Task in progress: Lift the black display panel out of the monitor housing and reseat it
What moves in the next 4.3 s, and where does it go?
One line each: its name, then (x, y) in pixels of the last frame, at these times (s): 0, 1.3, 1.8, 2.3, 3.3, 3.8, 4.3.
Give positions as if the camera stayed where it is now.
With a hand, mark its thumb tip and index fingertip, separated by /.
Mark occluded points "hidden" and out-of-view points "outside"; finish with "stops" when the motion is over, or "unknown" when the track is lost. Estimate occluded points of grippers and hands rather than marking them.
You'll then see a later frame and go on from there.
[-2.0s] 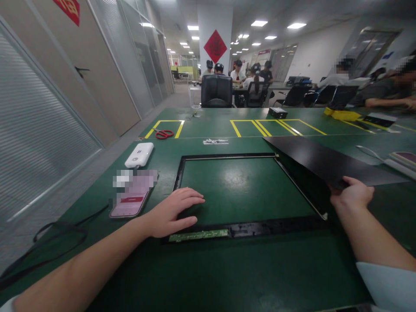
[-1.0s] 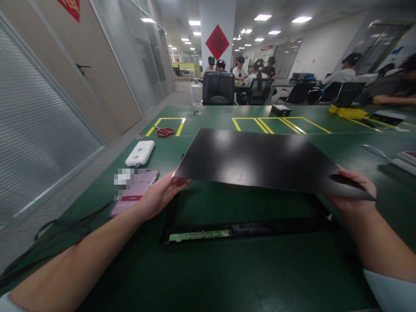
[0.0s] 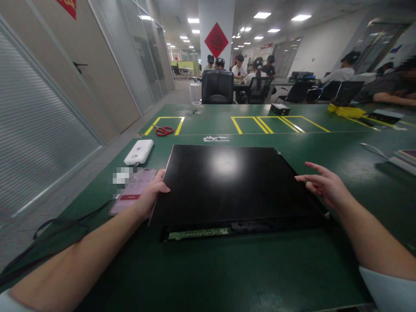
left hand: (169, 190)/(172, 173) (186, 189)/(185, 176) (187, 188)/(190, 171) (187, 187)/(190, 168) stops
right hand: (301, 177)/(303, 164) (303, 174)/(309, 166) (302, 174)/(304, 166) (302, 175)/(301, 166) (302, 177)/(298, 172) (300, 177)/(297, 175) (300, 177)/(297, 177)

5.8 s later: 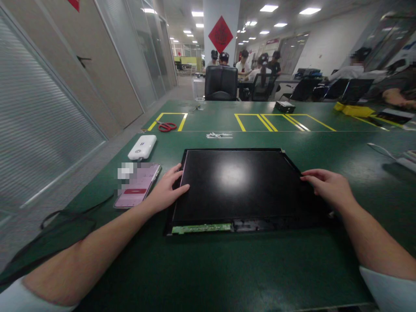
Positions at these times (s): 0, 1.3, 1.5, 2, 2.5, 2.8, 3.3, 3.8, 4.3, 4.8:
left hand: (190, 186)/(189, 174) (188, 185)/(187, 174) (188, 185)/(187, 174) (188, 186)/(187, 174) (188, 186)/(187, 174) (188, 187)/(187, 174) (188, 187)/(186, 166) (188, 187)/(187, 170) (188, 185)/(189, 171) (187, 185)/(192, 176)

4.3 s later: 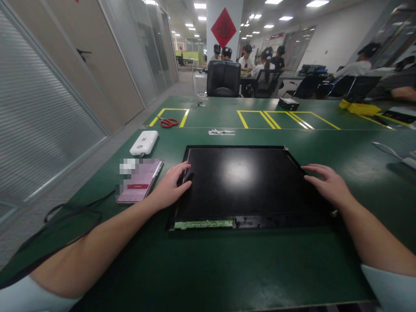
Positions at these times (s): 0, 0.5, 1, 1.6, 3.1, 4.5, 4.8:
left hand: (190, 182)/(191, 167) (189, 181)/(194, 173) (188, 180)/(189, 169) (185, 172)/(184, 157) (188, 176)/(187, 160) (192, 181)/(188, 179) (192, 181)/(188, 179)

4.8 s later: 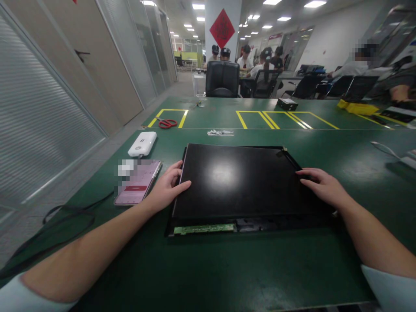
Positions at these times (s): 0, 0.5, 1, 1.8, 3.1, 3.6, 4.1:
black display panel: (242, 179) (242, 178) (244, 175) (246, 173) (324, 151) (333, 153) (343, 156)
left hand: (191, 183)/(187, 181) (190, 181)/(188, 177) (189, 180)/(190, 173) (183, 171)/(186, 167) (187, 176)/(193, 172) stops
right hand: (299, 179)/(295, 175) (300, 177)/(297, 170) (302, 173)/(299, 170) (312, 171)/(308, 164) (370, 170)/(380, 163) unknown

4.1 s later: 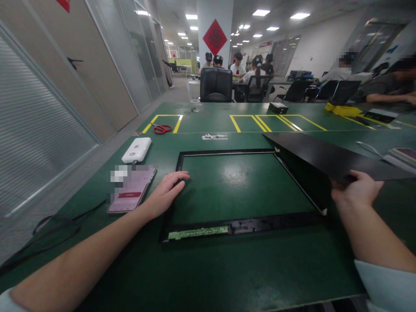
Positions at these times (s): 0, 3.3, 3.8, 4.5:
black display panel: (330, 156) (254, 173) (241, 174) (232, 176)
left hand: (184, 182)/(189, 179) (183, 181)/(191, 176) (175, 181)/(179, 173) (175, 182)/(175, 172)
right hand: (345, 175)/(370, 170) (326, 171)/(319, 161) (303, 176)/(297, 168) (304, 174)/(302, 167)

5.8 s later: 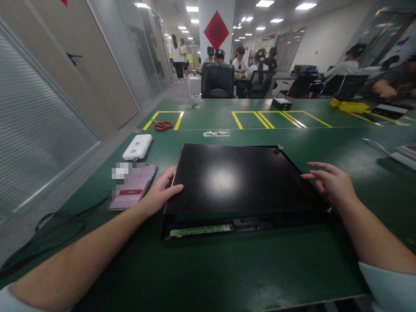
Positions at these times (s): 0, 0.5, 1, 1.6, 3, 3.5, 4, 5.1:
left hand: (185, 185)/(187, 171) (185, 185)/(188, 174) (185, 185)/(189, 173) (186, 182)/(187, 181) (185, 180)/(182, 190) (186, 179)/(182, 186) (185, 176)/(184, 182) (187, 181)/(185, 179)

